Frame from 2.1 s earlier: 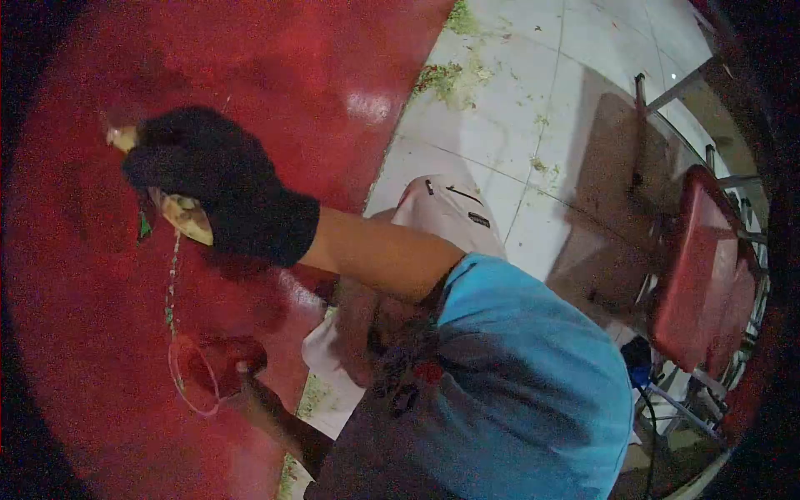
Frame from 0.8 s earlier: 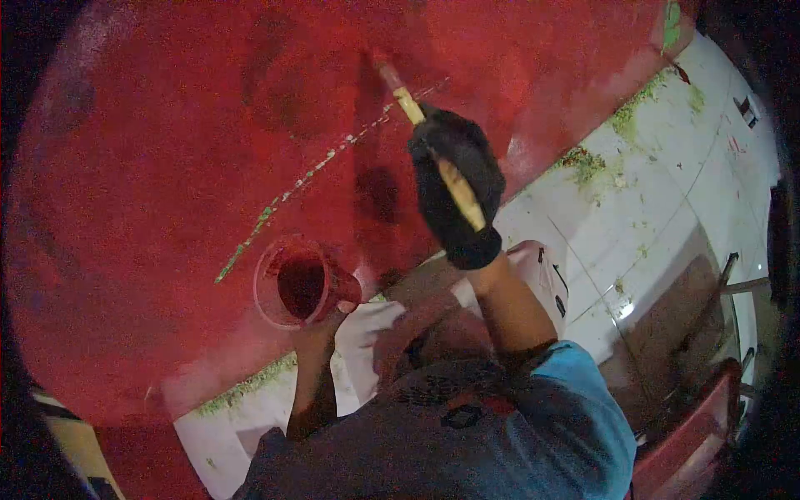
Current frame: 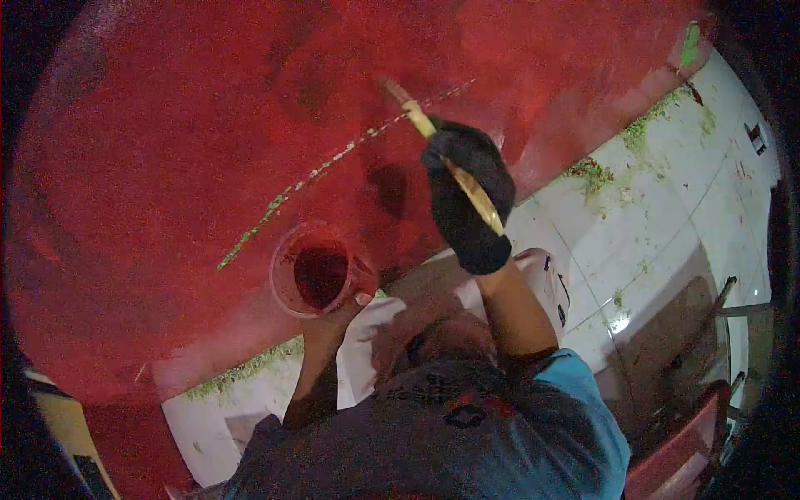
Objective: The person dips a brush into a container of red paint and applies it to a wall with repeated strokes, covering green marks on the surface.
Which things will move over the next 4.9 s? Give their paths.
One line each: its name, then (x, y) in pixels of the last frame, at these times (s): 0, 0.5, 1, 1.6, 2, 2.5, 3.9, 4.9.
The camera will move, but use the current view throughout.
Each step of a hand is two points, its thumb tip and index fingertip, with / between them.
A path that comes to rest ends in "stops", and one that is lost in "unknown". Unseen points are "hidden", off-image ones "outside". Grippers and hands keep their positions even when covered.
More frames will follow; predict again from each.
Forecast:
wooden-handled paintbrush: (435, 140) (404, 132) (345, 124) (284, 211) (306, 199) (374, 218) (342, 289) (407, 230)
clear plastic cup of red paint: (319, 271) (306, 278) (308, 279) (307, 283) (306, 286) (315, 283) (355, 300) (374, 274)
left hand: (361, 294)/(336, 273) (351, 295)/(324, 277) (351, 298)/(319, 273) (350, 305)/(317, 275) (348, 306)/(307, 275) (358, 309)/(314, 271) (393, 332)/(337, 270) (406, 302)/(348, 255)
right hand: (440, 164)/(426, 139) (387, 175)/(382, 148) (325, 167)/(317, 147) (304, 231)/(285, 214) (333, 220)/(303, 208) (389, 238)/(379, 219) (342, 284)/(336, 274) (418, 217)/(414, 199)

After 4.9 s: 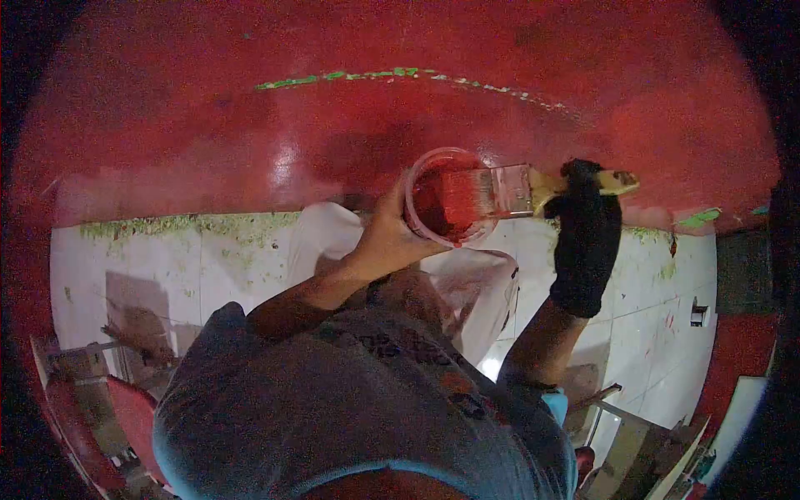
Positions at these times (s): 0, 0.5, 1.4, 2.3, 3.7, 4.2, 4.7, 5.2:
wooden-handled paintbrush: (540, 187) (542, 177) (572, 167) (599, 146) (616, 162) (603, 197) (495, 209) (471, 200)
clear plastic cup of red paint: (450, 197) (467, 176) (432, 173) (424, 181) (427, 193) (442, 195) (446, 211) (443, 212)
left hand: (460, 239)/(438, 166) (486, 227)/(460, 146) (457, 220)/(432, 158) (450, 228)/(430, 171) (453, 239)/(428, 178) (459, 239)/(428, 164) (465, 254)/(443, 172) (457, 257)/(437, 175)
right hand: (564, 188)/(560, 173) (540, 205)/(556, 182) (560, 180)/(562, 176) (600, 163)/(604, 162) (608, 165)/(608, 173) (596, 214)/(592, 215) (492, 208)/(505, 194) (475, 197)/(482, 188)

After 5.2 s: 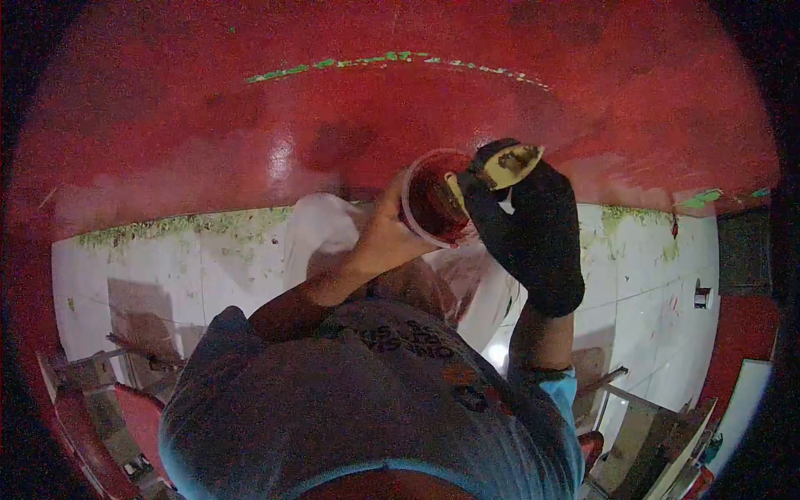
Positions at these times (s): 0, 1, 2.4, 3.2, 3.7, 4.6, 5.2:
wooden-handled paintbrush: (472, 185) (541, 173) (532, 180) (631, 141) (659, 116) (646, 120) (575, 161)
clear plastic cup of red paint: (444, 199) (449, 183) (450, 181) (462, 171) (438, 167) stops
left hand: (460, 244)/(435, 161) (459, 230)/(431, 152) (467, 225)/(442, 147) (484, 219)/(460, 146) (463, 210)/(435, 146) (457, 212)/(432, 148) (456, 217)/(430, 150)
right hand: (476, 182)/(483, 172) (566, 181)/(561, 165) (553, 191)/(551, 171) (619, 145)/(623, 153) (648, 118)/(651, 132) (647, 130)/(646, 138) (580, 168)/(580, 168)

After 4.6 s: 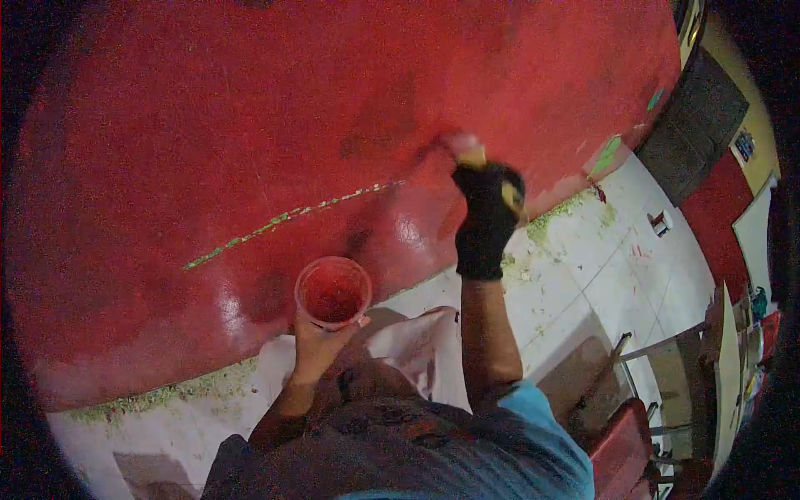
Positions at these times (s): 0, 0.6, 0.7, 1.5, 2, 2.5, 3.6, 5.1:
wooden-handled paintbrush: (478, 164) (445, 229) (443, 172) (426, 245) (340, 299) (327, 299) (380, 254) (369, 240)
clear plastic cup of red paint: (334, 294) (336, 295) (341, 296) (325, 295) (332, 304) (329, 310) (327, 293) (301, 305)
left hand: (366, 319)/(329, 280) (368, 323)/(330, 281) (372, 321)/(332, 280) (357, 319)/(310, 278) (361, 329)/(309, 283) (359, 335)/(307, 285) (355, 320)/(305, 275) (334, 328)/(285, 290)
right hand: (482, 172)/(485, 177) (452, 231)/(453, 231) (450, 183)/(454, 182) (434, 261)/(422, 265) (343, 295)/(343, 276) (325, 295)/(331, 279) (400, 238)/(396, 239) (377, 247)/(375, 237)

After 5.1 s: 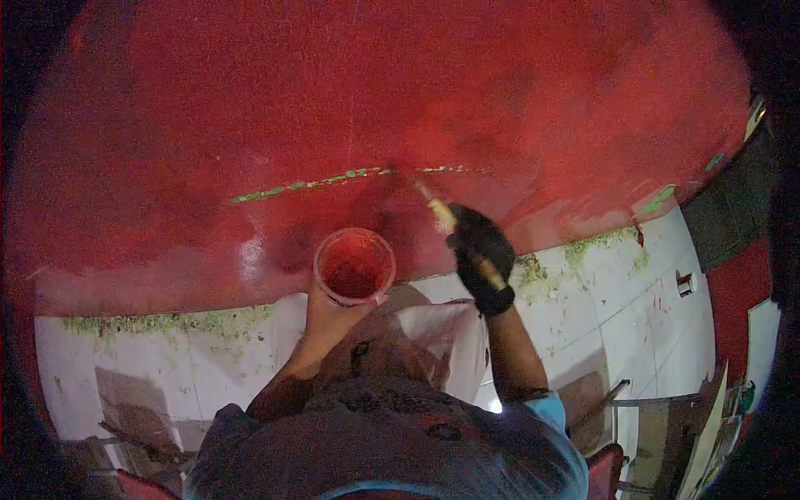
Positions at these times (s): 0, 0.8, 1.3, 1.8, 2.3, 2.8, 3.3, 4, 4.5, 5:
wooden-handled paintbrush: (446, 220) (428, 171) (393, 178) (345, 195) (317, 221) (432, 200) (368, 258) (362, 254) (389, 232) (412, 222)
clear plastic cup of red paint: (355, 267) (365, 275) (368, 277) (366, 276) (354, 282) (350, 254) (363, 269) (363, 269) (355, 268) (349, 260)
left hand: (383, 299)/(340, 248) (394, 306)/(356, 252) (397, 312)/(353, 251) (393, 306)/(356, 252) (390, 311)/(352, 250) (373, 289)/(320, 228) (386, 305)/(344, 245) (390, 305)/(341, 239) (381, 302)/(333, 241) (375, 293)/(330, 234)
right hand: (453, 229)/(452, 218) (449, 189)/(441, 181) (417, 185)/(410, 164) (391, 193)/(381, 176) (323, 237)/(319, 211) (459, 183)/(473, 160) (359, 247)/(376, 241) (351, 247)/(376, 245) (391, 203)/(399, 205) (437, 194)/(431, 208)

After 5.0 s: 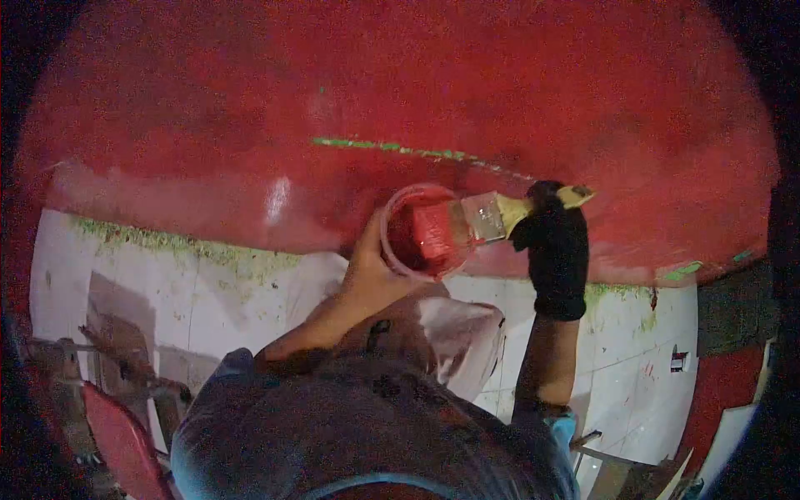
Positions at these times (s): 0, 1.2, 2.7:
wooden-handled paintbrush: (505, 215) (573, 94) (435, 35)
clear plastic cup of red paint: (425, 232) (402, 220) (410, 248)
left hand: (440, 272)/(413, 202) (424, 268)/(392, 197) (427, 297)/(402, 221)
right hand: (537, 197)/(525, 207) (619, 139)/(629, 133) (457, 57)/(445, 40)

